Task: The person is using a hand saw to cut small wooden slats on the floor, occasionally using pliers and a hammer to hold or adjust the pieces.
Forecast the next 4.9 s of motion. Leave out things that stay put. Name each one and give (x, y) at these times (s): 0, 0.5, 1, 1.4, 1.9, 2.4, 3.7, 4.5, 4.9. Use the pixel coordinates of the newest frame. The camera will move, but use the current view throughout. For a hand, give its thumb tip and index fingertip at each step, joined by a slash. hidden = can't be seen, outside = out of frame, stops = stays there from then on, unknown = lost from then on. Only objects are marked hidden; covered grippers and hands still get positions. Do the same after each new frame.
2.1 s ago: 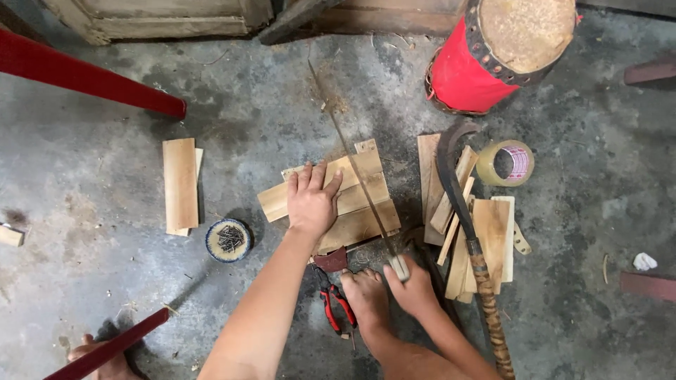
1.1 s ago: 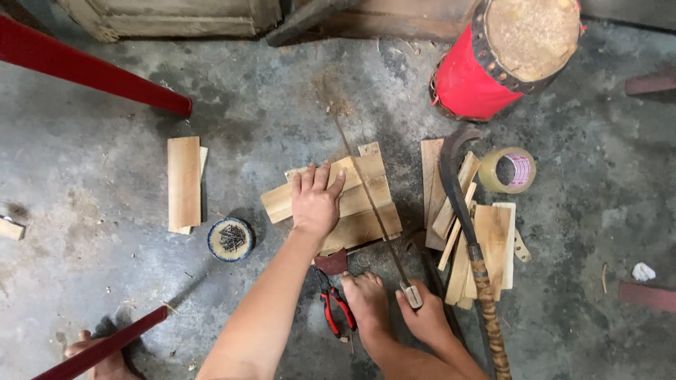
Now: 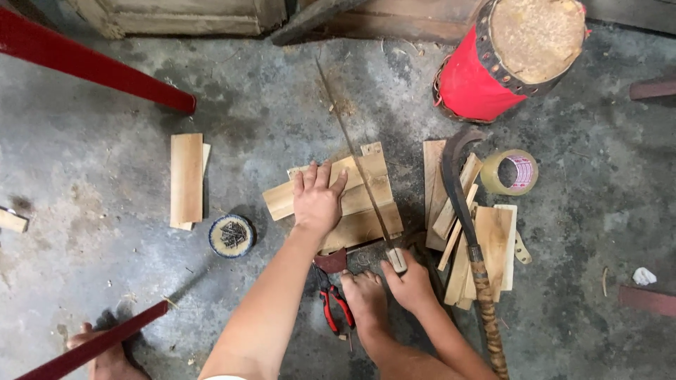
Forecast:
hand saw: (362, 177) (367, 187) (375, 208) (366, 191) (362, 191) (382, 187) (377, 195) (379, 201) (363, 172)
right hand: (389, 266)/(395, 255) (396, 277)/(404, 266) (403, 293)/(412, 277) (392, 283)/(400, 270) (397, 276)/(402, 263) (414, 282)/(413, 284) (407, 286)/(407, 278) (409, 293)/(412, 279) (389, 255)/(396, 247)

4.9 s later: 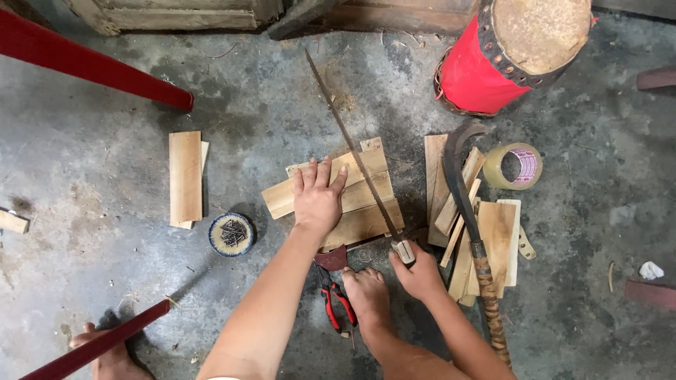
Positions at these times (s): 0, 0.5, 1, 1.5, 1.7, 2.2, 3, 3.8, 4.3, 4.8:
hand saw: (363, 172) (368, 179) (369, 193) (374, 204) (358, 170) (364, 177) (394, 173) (390, 191) (406, 177) (404, 194)
light wooden slat: (313, 186) (313, 186) (310, 188) (311, 187) (311, 187) (311, 186) (288, 191) (319, 180) (313, 200) (297, 197)
left hand: (340, 188)/(345, 172) (339, 193)/(342, 168) (339, 192)/(340, 168) (337, 193)/(341, 169) (336, 189)/(343, 172) (333, 192)/(340, 168) (276, 150)/(295, 143) (333, 193)/(320, 169) (342, 201)/(339, 169) (322, 201)/(325, 172)
right hand: (390, 256)/(397, 247) (398, 271)/(402, 265) (401, 282)/(406, 274) (406, 293)/(412, 281) (384, 252)/(392, 244) (395, 267)/(399, 261) (419, 287)/(412, 270) (417, 279)/(401, 272) (434, 293)/(421, 276) (431, 303)/(421, 291)

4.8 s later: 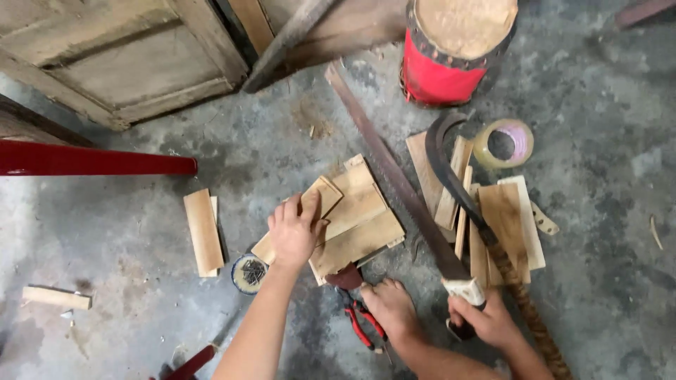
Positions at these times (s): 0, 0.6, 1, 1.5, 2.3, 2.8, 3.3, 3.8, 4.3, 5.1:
hand saw: (406, 192) (386, 207) (387, 207) (383, 211) (384, 217) (385, 220) (383, 222) (387, 226) (365, 204) (369, 210)
light wooden slat: (298, 221) (296, 214) (305, 209) stops
left hand: (324, 218)/(318, 192) (310, 205)/(304, 180) (332, 212)/(327, 195) (332, 208)/(325, 187) (332, 212)/(318, 186) (326, 208)/(322, 183) stops
right hand: (456, 299)/(444, 288) (450, 303)/(447, 301) (450, 305)/(447, 286) (437, 303)/(440, 283) (440, 306)/(440, 285) (444, 311)/(444, 290) (442, 313)/(441, 291) (444, 320)/(444, 300) (419, 290)/(424, 271) (419, 291)/(425, 274)

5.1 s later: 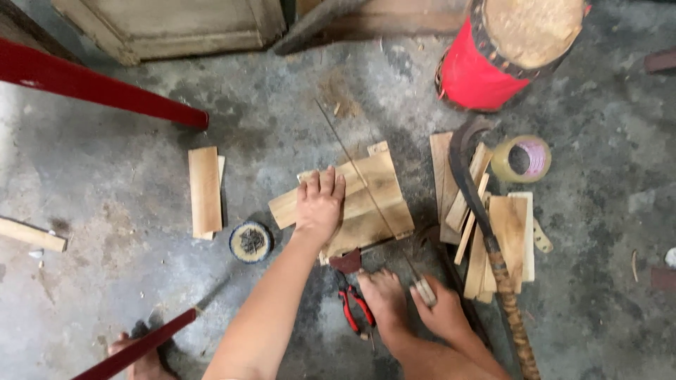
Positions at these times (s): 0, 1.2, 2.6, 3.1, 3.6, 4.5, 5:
hand saw: (376, 205) (369, 188) (388, 203) (386, 205) (374, 189) (374, 191) (390, 214)
right hand: (414, 291)/(421, 275) (400, 275)/(407, 261) (431, 294)/(437, 278) (431, 292)/(436, 274) (419, 274)/(429, 258) (406, 272)/(414, 256) (422, 304)/(429, 287)

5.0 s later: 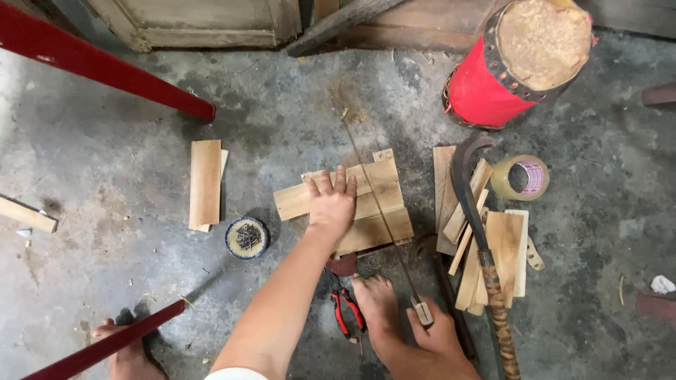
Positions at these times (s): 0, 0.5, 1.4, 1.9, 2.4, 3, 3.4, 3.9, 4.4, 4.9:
hand saw: (384, 221) (380, 218) (381, 217) (385, 216) (383, 211) (389, 221) (370, 179) (369, 176) (381, 208) (387, 217)
right hand: (410, 312)/(417, 295) (407, 306)/(413, 295) (403, 306)/(413, 291) (409, 309)/(416, 296) (407, 299)/(415, 287) (413, 311)/(420, 296) (393, 266)/(401, 258) (396, 264)/(403, 250) (403, 295)/(408, 284) (410, 310)/(417, 299)

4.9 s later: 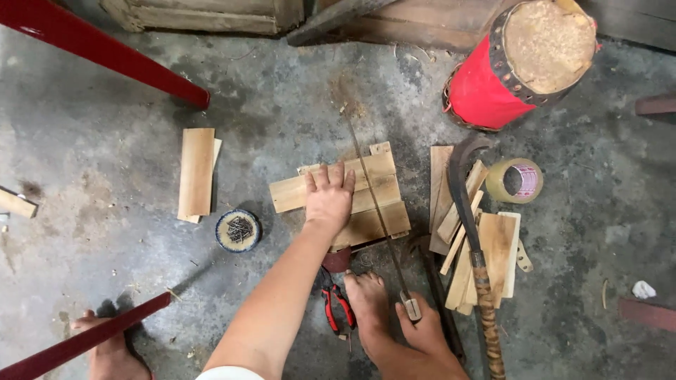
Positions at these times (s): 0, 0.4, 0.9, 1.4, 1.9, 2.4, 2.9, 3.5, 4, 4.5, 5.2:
hand saw: (379, 215) (370, 185) (364, 177) (381, 213) (381, 212) (372, 188) (366, 171) (380, 165) (387, 198) (381, 201) (393, 210)
right hand: (399, 308)/(406, 297) (391, 276)/(398, 265) (388, 255)/(399, 249) (403, 300)/(408, 289) (402, 298)/(413, 285) (390, 270)/(398, 263) (386, 258)/(394, 246) (405, 267)/(405, 265) (415, 294)/(420, 282) (412, 296)/(419, 282) (419, 310)/(427, 293)

